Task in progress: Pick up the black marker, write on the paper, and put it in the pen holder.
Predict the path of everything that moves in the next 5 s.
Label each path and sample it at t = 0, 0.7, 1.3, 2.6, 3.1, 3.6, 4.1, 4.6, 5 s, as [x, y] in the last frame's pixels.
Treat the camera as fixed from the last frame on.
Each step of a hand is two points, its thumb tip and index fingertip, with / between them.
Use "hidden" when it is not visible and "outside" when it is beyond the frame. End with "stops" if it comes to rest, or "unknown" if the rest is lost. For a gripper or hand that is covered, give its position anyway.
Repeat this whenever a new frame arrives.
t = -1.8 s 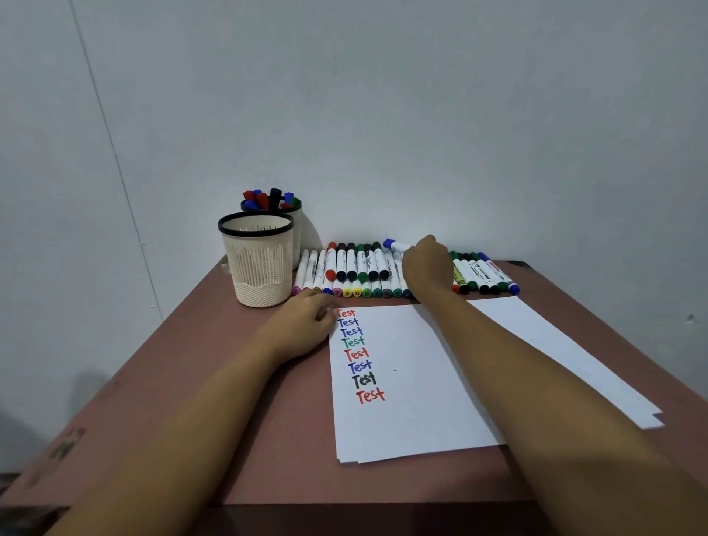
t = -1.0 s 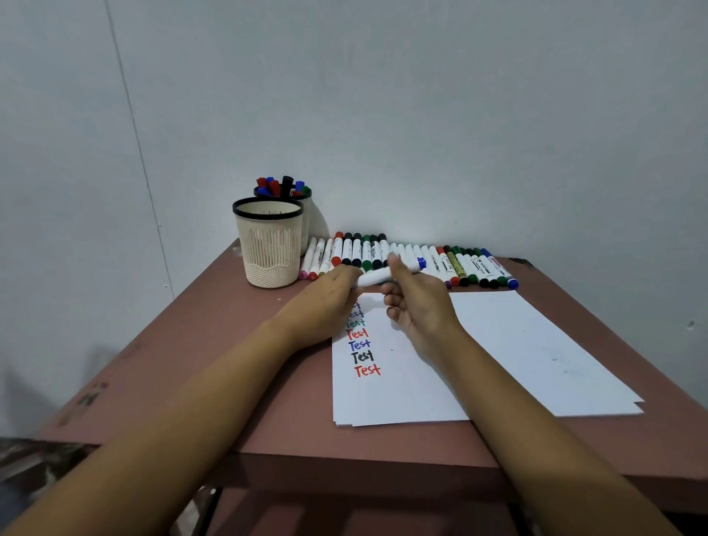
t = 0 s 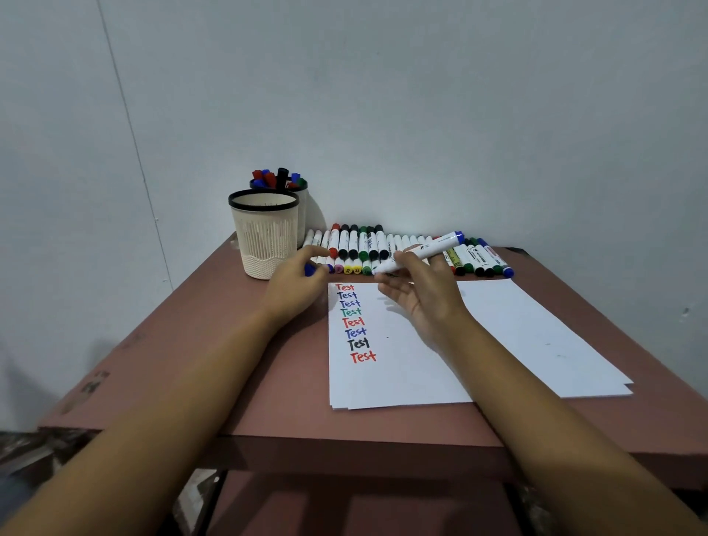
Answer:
white marker with blue cap: [419, 252] [395, 303] [392, 308] [395, 308] [403, 306] [400, 307] [423, 294] [430, 246] [408, 246]
left hand: [325, 261]/[331, 249] [317, 266]/[330, 268] [317, 267]/[330, 270] [317, 267]/[331, 270] [317, 266]/[329, 269] [316, 265]/[330, 268] [320, 266]/[327, 269] [334, 268]/[339, 238] [348, 277]/[348, 243]
right hand: [393, 252]/[398, 251] [358, 325]/[370, 328] [355, 330]/[367, 332] [357, 333]/[374, 332] [364, 322]/[380, 329] [363, 324]/[381, 329] [381, 304]/[392, 314] [387, 246]/[395, 252] [368, 248]/[375, 250]

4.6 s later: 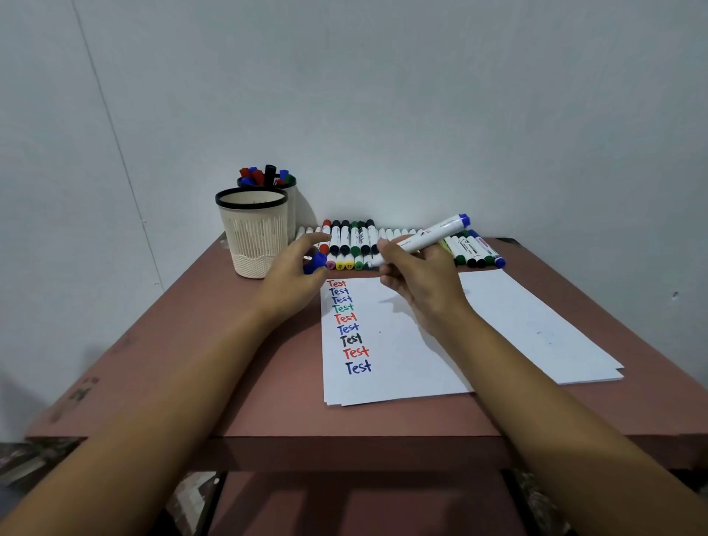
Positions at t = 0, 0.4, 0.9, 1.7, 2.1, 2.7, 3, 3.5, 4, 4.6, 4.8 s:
white marker with blue cap: [420, 239] [398, 239] [381, 249] [383, 248] [341, 226] [243, 115] [254, 152] [260, 179] [255, 172] stops
left hand: [325, 264]/[329, 234] [340, 273]/[339, 239] [351, 270]/[345, 252] [352, 260]/[356, 259] [321, 213]/[323, 213] [228, 94]/[222, 80] [249, 136]/[240, 116] [249, 165]/[260, 161] [325, 246]/[332, 241] [327, 277]/[329, 269] [327, 276]/[328, 267]
right hand: [377, 241]/[385, 246] [359, 243]/[366, 244] [382, 223]/[369, 257] [373, 232]/[370, 248] [401, 239]/[391, 248] [368, 282]/[367, 276] [367, 282]/[366, 272] [366, 282]/[365, 272] [367, 283]/[368, 275] [381, 236]/[385, 244] [381, 240]/[389, 242]

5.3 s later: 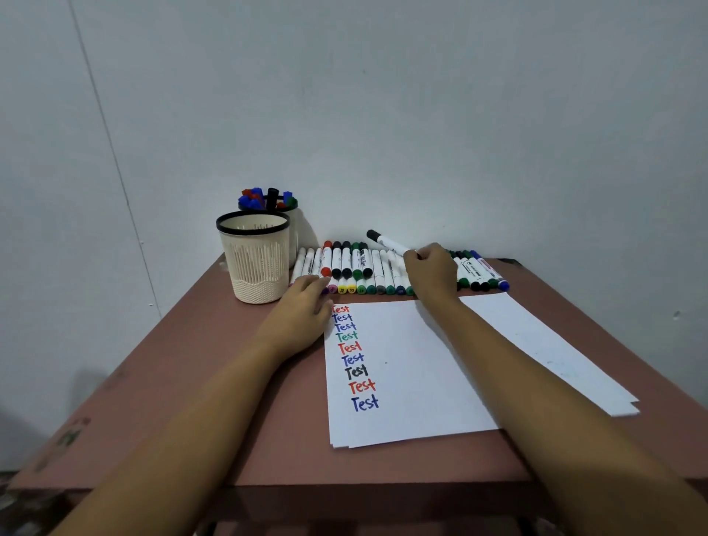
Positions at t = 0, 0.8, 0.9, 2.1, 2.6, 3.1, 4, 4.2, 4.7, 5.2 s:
thick white marker with black cap: [393, 245] [386, 297] [386, 298] [389, 288] [411, 278] [423, 292] [396, 355] [400, 355] [398, 358] [404, 354]
left hand: [331, 297]/[328, 271] [362, 305]/[356, 295] [367, 304]/[356, 301] [376, 301]/[358, 314] [365, 293]/[356, 276] [343, 316]/[341, 313] stops
right hand: [412, 251]/[414, 260] [381, 279]/[381, 296] [382, 280]/[381, 298] [382, 276]/[378, 290] [414, 259]/[408, 267] [387, 288]/[394, 297] [358, 365]/[375, 374] [359, 361]/[376, 372] [360, 362]/[379, 377] [369, 358]/[387, 376]

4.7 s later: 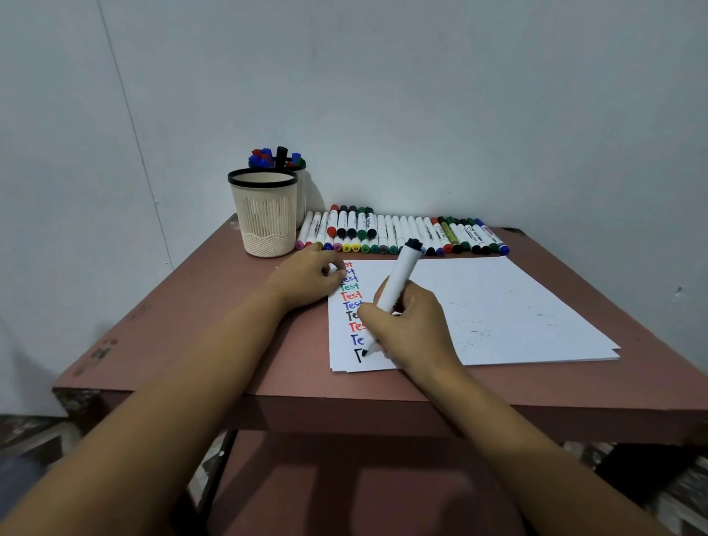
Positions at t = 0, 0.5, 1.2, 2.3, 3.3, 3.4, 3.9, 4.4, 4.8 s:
thick white marker with black cap: [394, 290] [399, 286] [406, 283] [426, 268] [409, 221] [409, 222] [396, 230] [401, 230] [373, 220]
left hand: [345, 271]/[345, 269] [345, 271]/[345, 269] [345, 270]/[345, 269] [316, 242]/[323, 250] [364, 258]/[362, 223] [365, 258]/[362, 224] [369, 251]/[369, 240] [376, 249]/[374, 263] [358, 224]/[358, 220]
right hand: [360, 301]/[377, 312] [368, 298]/[384, 311] [374, 291]/[391, 308] [385, 265]/[397, 285] [387, 226]/[385, 226] [388, 225]/[386, 227] [383, 226]/[382, 240] [385, 230]/[382, 239] [402, 209]/[396, 224]

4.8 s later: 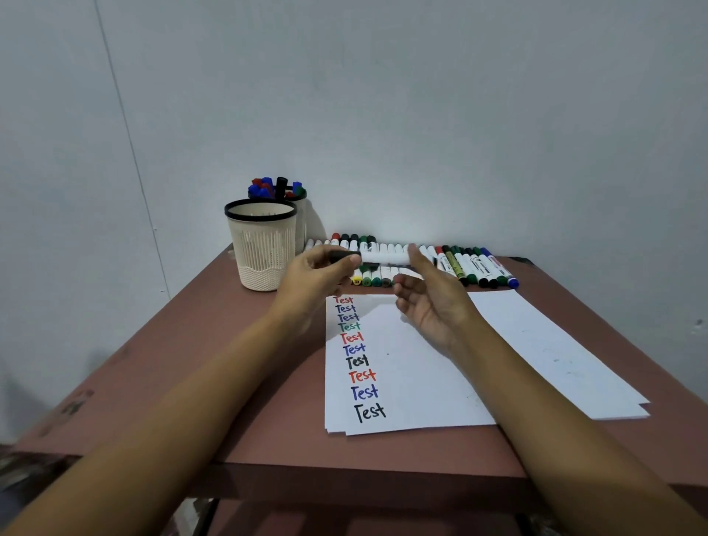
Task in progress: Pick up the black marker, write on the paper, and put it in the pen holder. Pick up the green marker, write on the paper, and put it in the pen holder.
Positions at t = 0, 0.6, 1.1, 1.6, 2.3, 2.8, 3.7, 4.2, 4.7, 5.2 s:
thick white marker with black cap: [374, 257] [282, 134] [271, 162] [277, 188] stops
black whiteboard marker with script lettering: [373, 244] [373, 244] [373, 244] [373, 244] [373, 244] [372, 247] [386, 257] [379, 269] stops
left hand: [358, 261]/[358, 257] [274, 116]/[268, 104] [270, 160]/[264, 141] [268, 160]/[289, 152] [336, 290]/[337, 287] [333, 289]/[338, 284] [347, 284]/[347, 248] [357, 285]/[357, 272] [367, 282]/[363, 267] [367, 279]/[359, 263]
right hand: [405, 245]/[398, 260] [387, 300]/[384, 293] [384, 301]/[382, 290] [384, 300]/[383, 291] [380, 307]/[382, 307] [374, 253]/[380, 260] [416, 246]/[415, 252] [377, 259]/[380, 276] [376, 260]/[374, 275] [376, 259]/[372, 272]

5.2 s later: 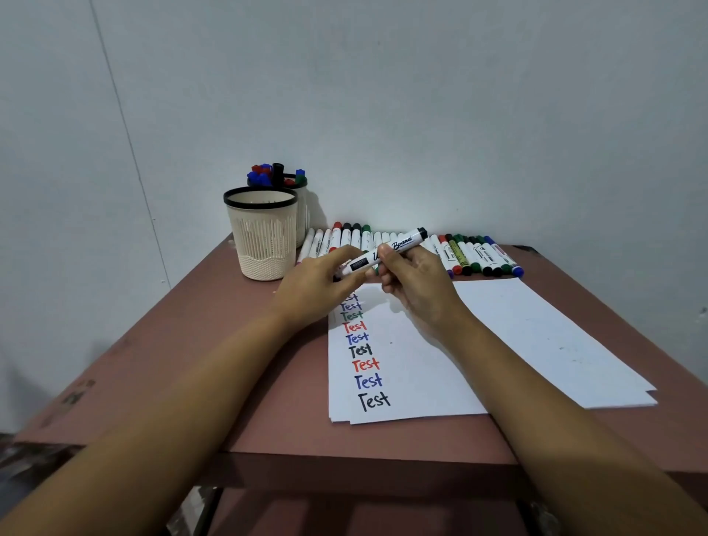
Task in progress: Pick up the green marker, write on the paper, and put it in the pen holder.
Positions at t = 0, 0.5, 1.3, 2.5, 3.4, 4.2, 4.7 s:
black whiteboard marker with script lettering: [381, 253] [428, 231] [390, 251] [395, 250] [405, 248] [403, 248] [410, 231]
left hand: [370, 267]/[362, 251] [315, 249]/[321, 252] [311, 256]/[320, 264] [313, 256]/[322, 264] [312, 257]/[321, 264] [318, 255]/[323, 262] [341, 265]/[345, 231]
right hand: [379, 246]/[375, 259] [404, 238]/[410, 232] [366, 261]/[374, 261] [369, 259]/[378, 261] [381, 253]/[392, 259] [379, 256]/[390, 261] [383, 236]/[386, 236]

